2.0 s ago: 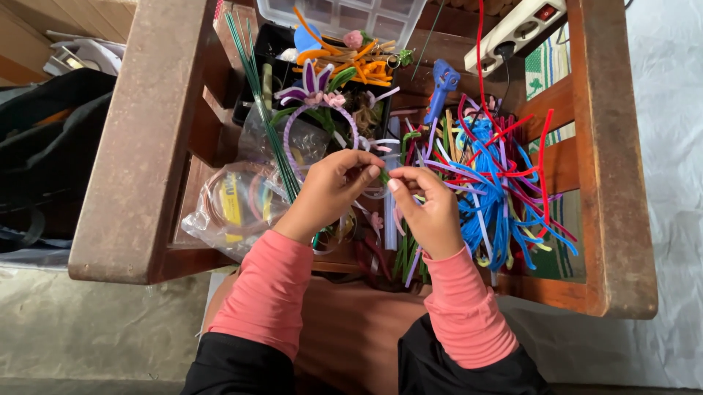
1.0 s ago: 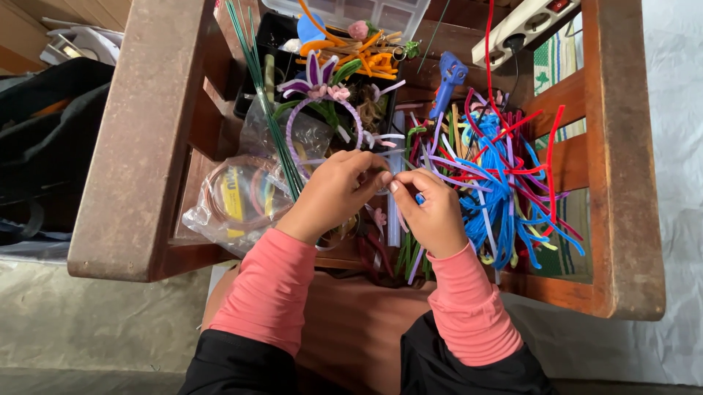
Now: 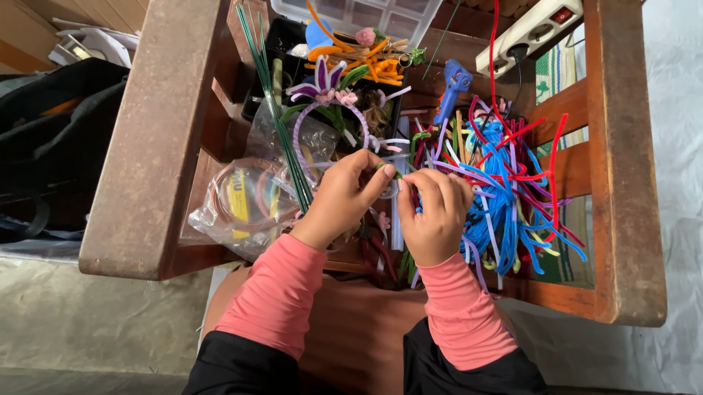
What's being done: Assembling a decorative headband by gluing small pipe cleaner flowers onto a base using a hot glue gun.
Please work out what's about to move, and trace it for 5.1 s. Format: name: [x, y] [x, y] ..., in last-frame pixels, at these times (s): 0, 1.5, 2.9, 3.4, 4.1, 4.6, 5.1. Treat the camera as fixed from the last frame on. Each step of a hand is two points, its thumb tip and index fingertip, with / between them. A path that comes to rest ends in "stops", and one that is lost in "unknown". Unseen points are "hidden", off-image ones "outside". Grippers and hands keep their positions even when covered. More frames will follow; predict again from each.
small green pipe cleaner leaf: [395, 174] [407, 185] [406, 189] [409, 195] [403, 184] [406, 190] [402, 183]
left hand: [389, 167]/[385, 174] [401, 179]/[399, 183] [401, 187]/[398, 185] [407, 196]/[401, 193] [400, 183]/[396, 182] [402, 185]/[395, 182] [407, 188]/[402, 181]
right hand: [406, 178]/[406, 177] [414, 189]/[411, 184] [412, 190]/[413, 190] [414, 197]/[406, 195] [407, 188]/[409, 182] [413, 189]/[411, 186] [415, 189]/[411, 190]

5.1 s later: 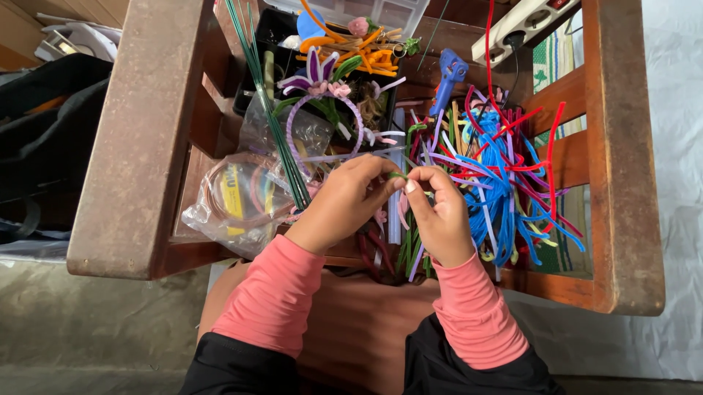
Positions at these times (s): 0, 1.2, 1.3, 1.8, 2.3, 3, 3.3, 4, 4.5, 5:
small green pipe cleaner leaf: [399, 176] [406, 175] [407, 175] [410, 179] [413, 181] [413, 178] [414, 175] [415, 175] [409, 170] [419, 182]
right hand: [413, 182]/[408, 182] [421, 179]/[417, 178] [420, 178]/[415, 176] [422, 181]/[417, 176] [420, 185]/[419, 179] [425, 179]/[421, 180] [423, 181]/[420, 179] [423, 179]/[419, 176] [414, 186]/[408, 182] [429, 175]/[424, 175]

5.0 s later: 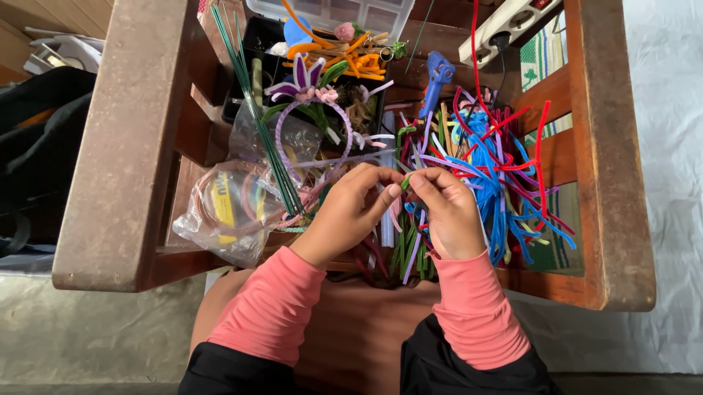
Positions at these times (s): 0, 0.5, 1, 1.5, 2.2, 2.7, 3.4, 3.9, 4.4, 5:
small green pipe cleaner leaf: [405, 184] [412, 184] [405, 180] [397, 175] [390, 174] [389, 175] [401, 176] [402, 179] [399, 179] [403, 172]
left hand: [396, 186]/[398, 180] [402, 190]/[401, 179] [390, 181]/[388, 179] [389, 179]/[383, 169] [381, 177]/[380, 168] [379, 180]/[383, 165] [389, 183]/[392, 174] [391, 183]/[392, 180] [386, 178]/[387, 176] [384, 177]/[390, 182]
right hand: [416, 177]/[411, 177] [419, 180]/[414, 173] [411, 181]/[401, 185] [408, 180]/[404, 175] [398, 180]/[393, 174] [400, 181]/[393, 176] [418, 174]/[411, 177] [412, 175]/[407, 180] [413, 174]/[407, 178] [408, 179]/[403, 171]

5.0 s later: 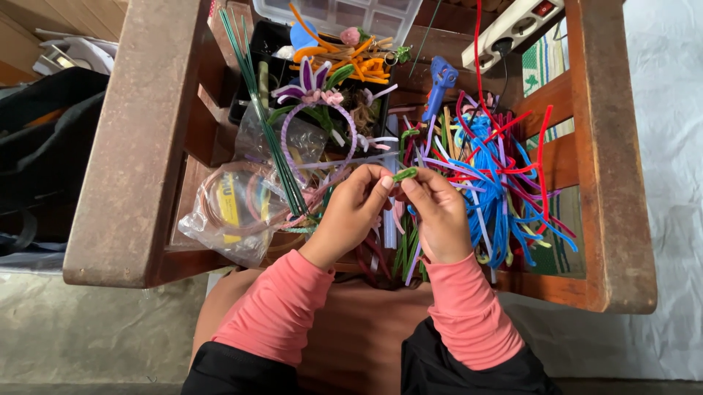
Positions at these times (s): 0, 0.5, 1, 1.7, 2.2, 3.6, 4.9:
small green pipe cleaner leaf: [404, 174] [398, 185] [397, 184] [396, 185] [402, 193] [409, 196] [408, 197]
left hand: [385, 180]/[391, 184] [396, 186]/[398, 176] [392, 185]/[389, 178] [390, 189]/[389, 180] [393, 190]/[390, 195] [405, 193]/[399, 198] [401, 190]/[398, 196]
right hand: [409, 181]/[404, 174] [404, 188]/[397, 183] [407, 183]/[404, 188] [403, 183]/[401, 185] [405, 192]/[404, 189] [412, 194]/[413, 195] [414, 194]/[413, 191]

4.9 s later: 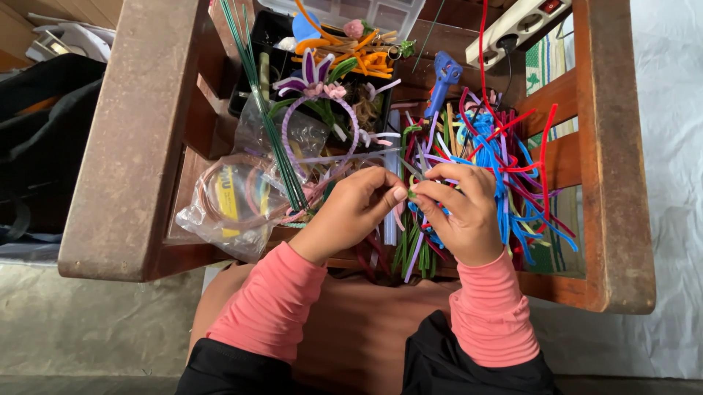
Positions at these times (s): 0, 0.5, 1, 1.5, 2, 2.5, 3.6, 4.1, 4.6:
left hand: [404, 187]/[401, 194] [408, 190]/[402, 192] [410, 193]/[403, 197] [405, 189]/[399, 189] [408, 190]/[402, 186] [403, 187]/[400, 184] [400, 179]/[399, 181] [403, 180]/[399, 179] [401, 185]/[404, 185]

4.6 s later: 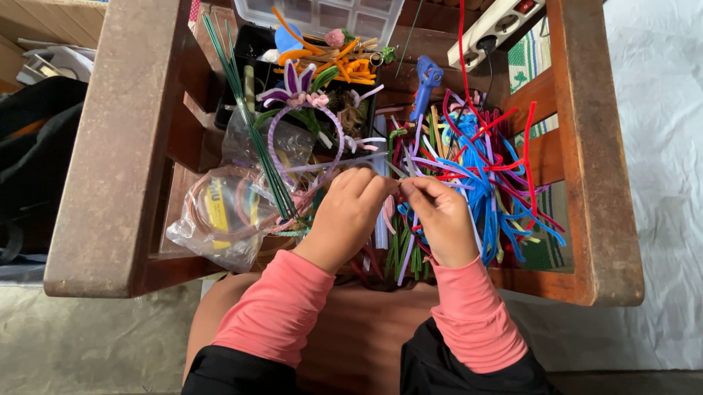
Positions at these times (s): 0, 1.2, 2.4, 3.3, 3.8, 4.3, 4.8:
small green pipe cleaner leaf: [399, 183] [398, 184] [393, 188] [417, 162] [403, 155] [383, 157] [384, 157]
left hand: [387, 187]/[390, 187] [390, 181]/[385, 182] [385, 183]/[383, 182] [382, 185]/[384, 175] [404, 160]/[406, 153] [385, 165]/[382, 163] [377, 163]/[375, 160]
right hand: [406, 185]/[398, 184] [406, 186]/[401, 186] [397, 190]/[396, 190] [421, 167]/[418, 167] [409, 165]/[402, 166] [388, 158]/[390, 153] [395, 154]/[390, 156]

